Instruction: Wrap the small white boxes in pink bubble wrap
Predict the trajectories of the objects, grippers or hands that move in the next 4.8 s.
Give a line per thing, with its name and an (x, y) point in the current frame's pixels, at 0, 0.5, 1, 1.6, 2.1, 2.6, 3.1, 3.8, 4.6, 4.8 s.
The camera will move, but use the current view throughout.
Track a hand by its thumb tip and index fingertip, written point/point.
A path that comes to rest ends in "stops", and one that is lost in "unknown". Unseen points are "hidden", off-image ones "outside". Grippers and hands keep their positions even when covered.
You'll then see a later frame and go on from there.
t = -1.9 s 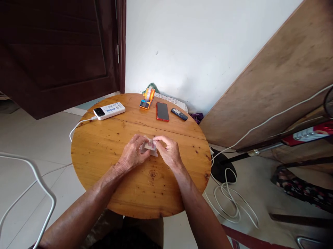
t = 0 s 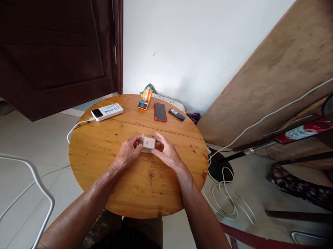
left hand: (140, 146)/(144, 140) (138, 143)/(140, 136) (143, 143)/(144, 137) (147, 147)/(142, 134) (151, 146)/(144, 132) (147, 142)/(143, 133) (142, 143)/(142, 143) (143, 137)/(142, 135) (137, 128)/(135, 123) (141, 129)/(136, 122)
right hand: (153, 151)/(154, 132) (153, 147)/(151, 139) (155, 141)/(152, 142) (156, 134)/(153, 136) (160, 114)/(158, 114) (173, 116)/(171, 116) (165, 137)/(163, 140) (169, 136)/(166, 134) (166, 133)/(164, 130) (167, 132)/(164, 129)

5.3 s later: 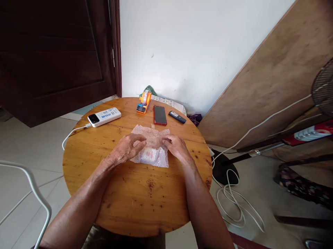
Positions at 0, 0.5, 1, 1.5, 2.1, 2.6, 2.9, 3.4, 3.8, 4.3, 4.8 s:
small white box with red logo: (149, 154) (149, 154) (149, 154) (149, 154) (148, 155) (185, 150) stops
pink bubble wrap sheet: (150, 146) (144, 150) (140, 155) (144, 158) (144, 159) (144, 159) (144, 159) (146, 157) stops
left hand: (144, 142)/(146, 143) (151, 185)/(143, 193) (135, 150)/(134, 157) (152, 186)/(160, 190) (154, 187)/(156, 178) (153, 188)/(154, 179) (151, 185)/(156, 175) (145, 157)/(145, 146) (144, 155)/(143, 144) (143, 151)/(140, 140) (138, 144)/(137, 136)
right hand: (164, 141)/(160, 140) (166, 140)/(161, 140) (165, 140)/(161, 139) (164, 139)/(161, 139) (152, 159)/(149, 148) (187, 153)/(189, 143) (163, 156)/(158, 149) (151, 147)/(152, 139) (159, 143)/(159, 137) (154, 142)/(156, 134) (157, 140)/(160, 131)

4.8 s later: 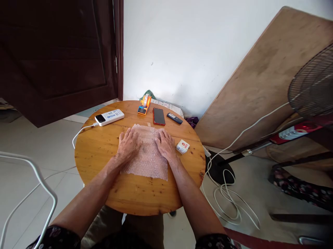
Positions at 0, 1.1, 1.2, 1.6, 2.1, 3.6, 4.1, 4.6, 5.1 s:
small white box with red logo: (183, 147) (183, 147) (183, 147) (183, 147) (183, 147) (183, 147) (179, 145) (176, 144) (148, 147)
left hand: (140, 141)/(139, 134) (145, 147)/(142, 136) (151, 154)/(150, 142) (154, 173)/(156, 149) (155, 173)/(158, 148) (155, 172)/(155, 156) (153, 179)/(154, 160) (149, 184)/(153, 166) (133, 167)/(136, 159)
right hand: (157, 138)/(159, 130) (158, 138)/(160, 133) (158, 138)/(160, 133) (160, 139)/(159, 133) (157, 141)/(156, 136) (160, 141)/(156, 137) (173, 140)/(172, 132) (173, 148)/(175, 138) (150, 154)/(149, 139)

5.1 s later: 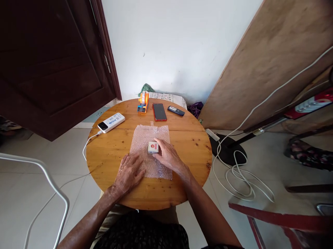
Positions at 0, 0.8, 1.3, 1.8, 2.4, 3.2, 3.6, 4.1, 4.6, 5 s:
pink bubble wrap sheet: (151, 151) (151, 151) (151, 146) (151, 140) (152, 141) (151, 144) (151, 144) (148, 144) (150, 144) (156, 139)
left hand: (142, 168)/(143, 161) (140, 172)/(142, 163) (142, 172)/(146, 161) (144, 149)/(145, 151) (151, 145)/(151, 147) (150, 149)/(149, 150) (142, 151)/(142, 148) (131, 154)/(128, 151) (142, 152)/(140, 153) (151, 152)/(151, 154)
right hand: (155, 154)/(152, 139) (157, 159)/(155, 142) (163, 166)/(158, 167) (164, 148)/(162, 150) (162, 145)/(163, 149) (156, 156)/(152, 156) (155, 156)/(153, 154) (159, 156)/(148, 152) (158, 156)/(147, 152) (155, 154)/(150, 145)

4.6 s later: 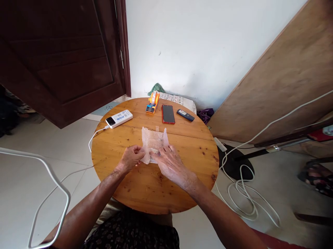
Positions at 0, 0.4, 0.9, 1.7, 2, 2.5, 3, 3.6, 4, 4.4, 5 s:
pink bubble wrap sheet: (155, 145) (162, 142) (162, 143) (162, 148) (161, 148) (160, 148) (162, 146) (162, 145) (158, 142) (157, 141) (158, 147)
left hand: (146, 153)/(144, 153) (155, 154)/(155, 155) (152, 158)/(155, 158) (155, 158)/(161, 155) (155, 157)/(161, 155) (155, 158)/(161, 155) (155, 158)/(161, 156) (156, 158)/(161, 157) (155, 157)/(162, 149) (153, 156)/(155, 149) (154, 156)/(156, 154)
right hand: (162, 159)/(151, 153) (159, 157)/(155, 146) (159, 159)/(155, 144) (174, 159)/(174, 158) (174, 157)/(173, 157) (171, 156)/(167, 155) (169, 157)/(167, 159) (164, 150)/(166, 143) (164, 154)/(167, 140) (158, 162)/(161, 142) (163, 147)/(155, 144)

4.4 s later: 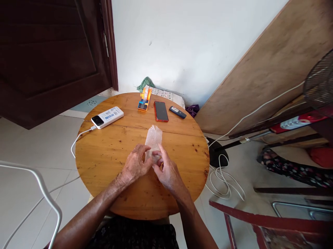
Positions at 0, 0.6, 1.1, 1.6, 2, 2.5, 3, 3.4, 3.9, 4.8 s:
pink bubble wrap sheet: (153, 142) (154, 148) (155, 150) (155, 146) (155, 147) (154, 154) (153, 162) (154, 161) (151, 157) (150, 155)
left hand: (149, 157)/(151, 150) (150, 157)/(152, 155) (152, 158)/(157, 148) (153, 157)/(160, 154) (153, 157)/(159, 152) (150, 156)/(148, 151) (146, 166)/(153, 152) (148, 161)/(154, 152) (147, 150)/(146, 142) (150, 154)/(145, 135)
right hand: (155, 164)/(157, 143) (159, 147)/(151, 145) (156, 139)/(153, 139) (159, 136)/(161, 128) (155, 134)/(158, 134) (160, 151)/(158, 154) (157, 166)/(153, 166) (160, 160)/(154, 159) (154, 145)/(153, 148) (154, 150)/(154, 138)

